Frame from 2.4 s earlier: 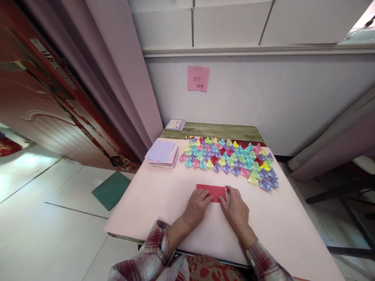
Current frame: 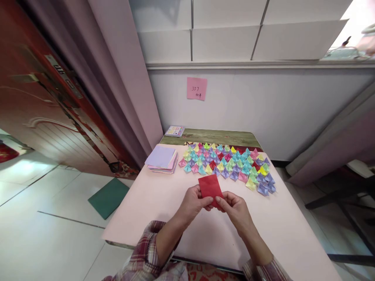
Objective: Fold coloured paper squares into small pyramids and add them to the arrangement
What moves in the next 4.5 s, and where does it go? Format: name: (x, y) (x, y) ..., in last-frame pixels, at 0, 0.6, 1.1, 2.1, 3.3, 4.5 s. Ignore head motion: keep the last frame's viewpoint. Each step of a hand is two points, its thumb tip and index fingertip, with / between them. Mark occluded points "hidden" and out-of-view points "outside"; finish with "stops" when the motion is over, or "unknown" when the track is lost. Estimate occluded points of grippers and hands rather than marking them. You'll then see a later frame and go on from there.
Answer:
red paper square: (210, 190) (214, 192) (211, 200) (216, 197) (214, 181) (212, 188)
left hand: (217, 199)/(214, 193) (212, 192)/(212, 193) (212, 193)/(215, 195) (203, 184)/(213, 193) (208, 188)/(210, 189) (212, 197)/(211, 193)
right hand: (217, 198)/(216, 201) (221, 191)/(219, 189) (225, 197)/(221, 192) (231, 188)/(233, 179) (218, 195)/(221, 186) (222, 198)/(227, 194)

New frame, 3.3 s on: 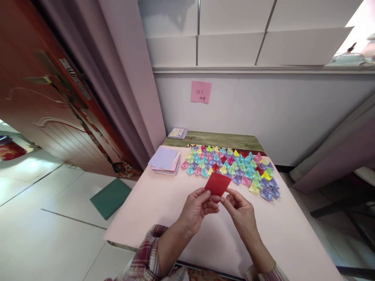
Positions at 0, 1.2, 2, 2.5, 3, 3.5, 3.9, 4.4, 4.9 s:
red paper square: (217, 184) (216, 191) (214, 197) (214, 201) (216, 205) (214, 207) (209, 213) (209, 207) (215, 197)
left hand: (212, 190)/(213, 192) (216, 200)/(215, 196) (211, 196)/(214, 195) (211, 199)/(216, 197) (212, 201)/(216, 201) (211, 194)/(211, 201) (210, 196)/(212, 200) (212, 195)/(213, 194) (211, 193)/(213, 191)
right hand: (222, 198)/(224, 190) (226, 202)/(231, 198) (224, 196)/(216, 196) (218, 201)/(216, 204) (219, 204)/(217, 203) (217, 205)/(215, 205) (218, 208)/(211, 201) (215, 200)/(216, 202) (221, 196)/(218, 191)

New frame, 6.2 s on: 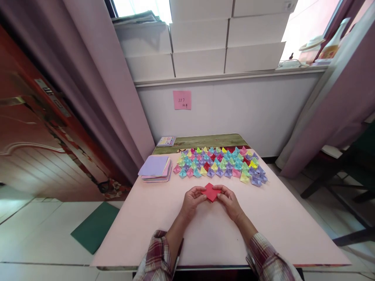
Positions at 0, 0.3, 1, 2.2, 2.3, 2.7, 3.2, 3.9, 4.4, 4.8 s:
red paper square: (211, 192) (211, 192) (209, 194) (209, 202) (209, 203) (208, 196) (211, 196) (213, 195) (211, 194) (212, 197)
left hand: (207, 196)/(206, 190) (208, 198)/(206, 190) (204, 190)/(204, 192) (208, 193)/(207, 195) (210, 193)/(208, 195) (204, 187)/(204, 190) (207, 189)/(208, 189) (212, 190)/(209, 194) (214, 195)/(208, 190) (215, 199)/(210, 193)
right hand: (217, 194)/(214, 189) (217, 193)/(214, 188) (217, 190)/(213, 191) (209, 195)/(210, 200) (209, 196)/(211, 201) (212, 197)/(211, 198) (215, 196)/(212, 193) (219, 190)/(216, 187) (215, 194)/(216, 197) (216, 193)/(215, 194)

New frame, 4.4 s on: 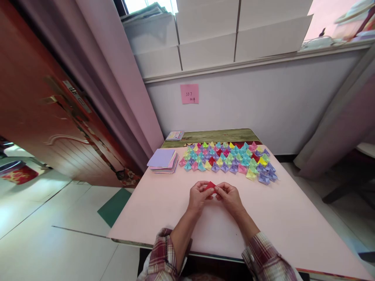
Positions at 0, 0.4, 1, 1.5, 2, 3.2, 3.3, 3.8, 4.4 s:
red paper square: (211, 187) (213, 191) (212, 192) (212, 193) (211, 194) (211, 196) (212, 195) (215, 185) (215, 187)
left hand: (214, 188)/(209, 184) (215, 193)/(211, 186) (209, 186)/(209, 191) (210, 185)/(208, 188) (212, 186)/(210, 189) (208, 183)/(207, 188) (211, 186)/(209, 190) (217, 193)/(211, 191) (215, 190)/(211, 189)

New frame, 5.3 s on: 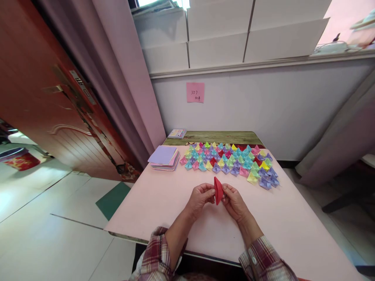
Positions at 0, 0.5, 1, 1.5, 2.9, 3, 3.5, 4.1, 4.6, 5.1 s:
left hand: (217, 190)/(216, 190) (213, 189)/(214, 192) (213, 192)/(215, 193) (213, 194)/(213, 196) (217, 194)/(210, 187) (217, 193)/(209, 185) (219, 192)/(216, 194) (219, 190)/(218, 194) (214, 188)/(218, 191) (221, 190)/(221, 192)
right hand: (223, 186)/(220, 189) (220, 187)/(219, 188) (218, 191)/(214, 188) (218, 193)/(215, 196) (218, 191)/(219, 188) (218, 191)/(218, 186) (219, 189)/(219, 185) (218, 191)/(218, 187) (222, 193)/(216, 190) (227, 186)/(220, 188)

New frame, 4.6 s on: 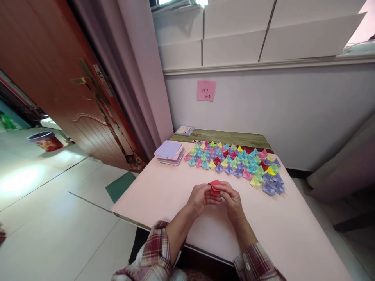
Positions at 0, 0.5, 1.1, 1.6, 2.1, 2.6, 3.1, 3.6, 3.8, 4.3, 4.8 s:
red paper square: (215, 187) (218, 188) (217, 194) (219, 191) (216, 198) (217, 204) (212, 186) stops
left hand: (214, 186)/(217, 189) (220, 188)/(220, 190) (220, 192)/(218, 197) (221, 194)/(220, 198) (216, 203)/(215, 204) (216, 207)/(216, 207) (215, 189)/(214, 189) (213, 187)/(211, 188) (215, 187)/(212, 185) (215, 190)/(213, 187) (215, 187)/(212, 189)
right hand: (221, 191)/(215, 187) (227, 186)/(220, 187) (218, 189)/(216, 186) (218, 192)/(218, 186) (213, 196)/(215, 196) (212, 197)/(215, 200) (216, 189)/(215, 192) (218, 188)/(216, 187) (219, 188)/(218, 185) (217, 190)/(218, 190) (218, 188)/(219, 186)

